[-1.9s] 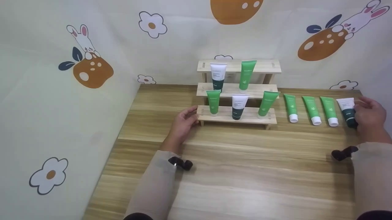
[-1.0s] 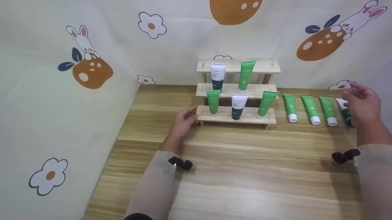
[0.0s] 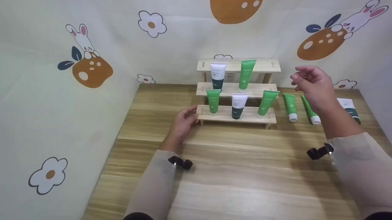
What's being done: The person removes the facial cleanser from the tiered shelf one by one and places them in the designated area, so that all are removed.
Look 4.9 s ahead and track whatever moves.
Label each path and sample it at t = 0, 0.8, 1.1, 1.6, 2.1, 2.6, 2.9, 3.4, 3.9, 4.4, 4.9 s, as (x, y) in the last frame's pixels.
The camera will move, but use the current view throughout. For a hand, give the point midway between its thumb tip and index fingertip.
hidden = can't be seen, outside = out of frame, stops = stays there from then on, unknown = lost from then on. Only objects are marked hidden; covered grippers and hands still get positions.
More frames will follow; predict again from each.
green tube with white cap: (246, 74) (246, 74) (246, 74) (246, 74) (248, 75) (264, 76) (275, 76) (291, 78) (296, 94) (298, 111) (296, 120)
right hand: (291, 75) (264, 67) (258, 65) (253, 65) (254, 66) (274, 66) (284, 65) (300, 65) (304, 81) (303, 97) (298, 106)

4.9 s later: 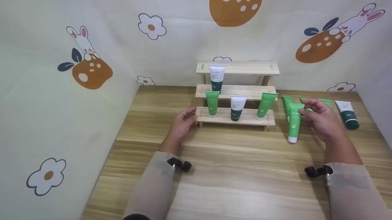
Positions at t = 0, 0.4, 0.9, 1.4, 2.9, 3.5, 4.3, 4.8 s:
green tube with white cap: (295, 122) (293, 128) (287, 136) (285, 140) stops
right hand: (297, 108) (294, 113) (287, 118) (284, 122) (287, 115) (284, 87) (261, 66) (238, 65)

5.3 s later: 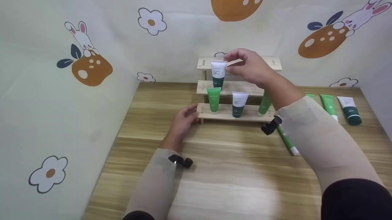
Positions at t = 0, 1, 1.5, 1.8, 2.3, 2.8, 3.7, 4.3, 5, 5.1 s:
white and dark green tube: (219, 75) (229, 75) (250, 71) (264, 73) (291, 78) (300, 95) (310, 116) (311, 126) (311, 135) (311, 136)
right hand: (223, 66) (232, 66) (254, 61) (269, 62) (299, 67) (307, 84) (315, 101) (313, 110) (311, 116) (310, 117)

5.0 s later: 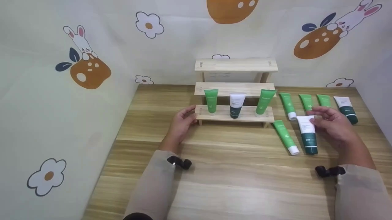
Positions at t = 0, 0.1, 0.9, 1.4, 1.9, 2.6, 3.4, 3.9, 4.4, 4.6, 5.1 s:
green tube with white cap: (265, 101) (265, 101) (265, 101) (265, 101) (265, 101) (265, 101) (265, 101) (265, 102) (265, 101) (269, 103) (283, 105)
right hand: (308, 116) (307, 117) (306, 120) (308, 121) (311, 117) (297, 107) (279, 97) (269, 95) (269, 94) (273, 94) (290, 94)

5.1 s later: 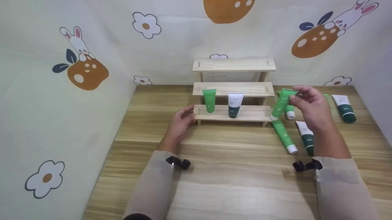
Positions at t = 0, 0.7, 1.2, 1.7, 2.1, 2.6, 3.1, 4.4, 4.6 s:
green tube with white cap: (282, 104) (303, 108) (323, 112) (331, 120) (330, 125) (330, 133) (328, 138) stops
right hand: (288, 94) (310, 95) (331, 100) (340, 106) (335, 109) (330, 115) (325, 119) (326, 117) (325, 114)

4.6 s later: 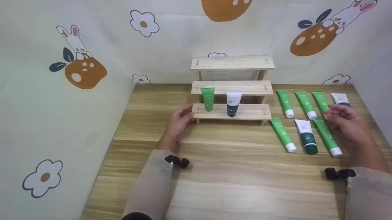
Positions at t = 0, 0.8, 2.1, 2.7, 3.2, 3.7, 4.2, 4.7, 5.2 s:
white and dark green tube: (233, 104) (233, 104) (233, 104) (233, 104) (235, 104) (243, 103) (260, 103) (277, 103) (303, 106)
right hand: (324, 113) (287, 108) (246, 100) (238, 96) (238, 97) (246, 93) (263, 92) (281, 91) (310, 91)

